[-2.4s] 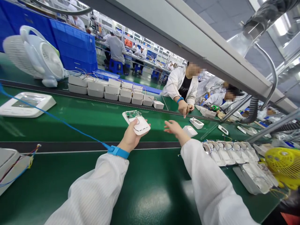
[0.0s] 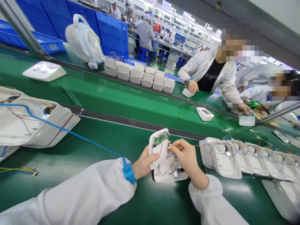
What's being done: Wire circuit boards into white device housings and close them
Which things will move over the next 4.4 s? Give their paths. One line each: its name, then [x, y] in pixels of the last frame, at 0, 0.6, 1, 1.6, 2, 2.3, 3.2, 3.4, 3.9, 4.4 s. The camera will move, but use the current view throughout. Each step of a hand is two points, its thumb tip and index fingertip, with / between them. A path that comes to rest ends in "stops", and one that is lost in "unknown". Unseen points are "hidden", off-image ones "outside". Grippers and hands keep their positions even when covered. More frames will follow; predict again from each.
white front cover with display and circuit board: [159, 148] [159, 148] [162, 151] [163, 152] [163, 153] [163, 154] [168, 149] [163, 147] [158, 149] [160, 150]
left hand: [160, 155]/[166, 143] [162, 155]/[168, 147] [165, 158]/[169, 151] [165, 158]/[169, 154] [165, 159]/[172, 154] [163, 160]/[169, 150] [165, 168]/[166, 136] [163, 160]/[164, 137] [159, 165]/[162, 142] [160, 167]/[165, 142]
right hand: [169, 147]/[171, 147] [171, 147]/[171, 150] [168, 149]/[168, 152] [170, 148]/[170, 152] [170, 147]/[173, 136] [171, 150]/[172, 137] [162, 159]/[163, 164] [169, 153]/[169, 145] [165, 157]/[166, 159] [166, 159]/[163, 157]

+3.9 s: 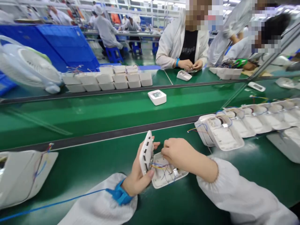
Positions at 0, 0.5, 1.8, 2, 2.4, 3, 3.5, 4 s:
white front cover with display and circuit board: [147, 153] [148, 153] [148, 152] [152, 153] [149, 151] [150, 152] [158, 159] [168, 164]
left hand: [152, 170]/[150, 143] [152, 172]/[153, 142] [151, 169]/[156, 146] [154, 170]/[157, 144] [152, 169]/[155, 143] [150, 169]/[153, 142] [161, 175]/[157, 144] [163, 187]/[172, 151]
right hand: [162, 155]/[164, 155] [164, 156]/[161, 154] [159, 153]/[157, 154] [158, 153]/[158, 154] [167, 151]/[166, 150] [162, 168]/[166, 170] [163, 157]/[163, 156] [165, 136]/[162, 137]

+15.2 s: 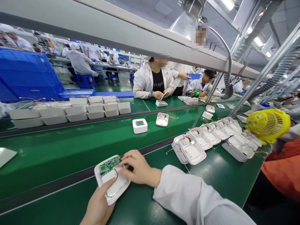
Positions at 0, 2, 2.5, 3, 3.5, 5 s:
white front cover with display and circuit board: [112, 179] [124, 191] [125, 196] [125, 198] [132, 198] [133, 208]
left hand: [117, 176]/[117, 164] [127, 194]/[130, 174] [126, 205]/[133, 183] [125, 210]/[137, 187] [131, 207]/[135, 189] [130, 211]/[135, 192]
right hand: [118, 172]/[120, 166] [147, 209]/[145, 203] [138, 184]/[139, 182] [145, 180]/[143, 187] [139, 194]/[142, 202] [139, 198]/[138, 177]

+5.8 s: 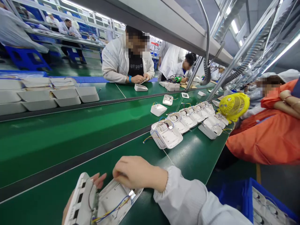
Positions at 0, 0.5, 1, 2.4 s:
white front cover with display and circuit board: [101, 192] [86, 207] [83, 207] [93, 202]
right hand: [117, 179]/[116, 176] [116, 193]/[112, 189] [109, 194]/[109, 193] [111, 192]/[110, 195]

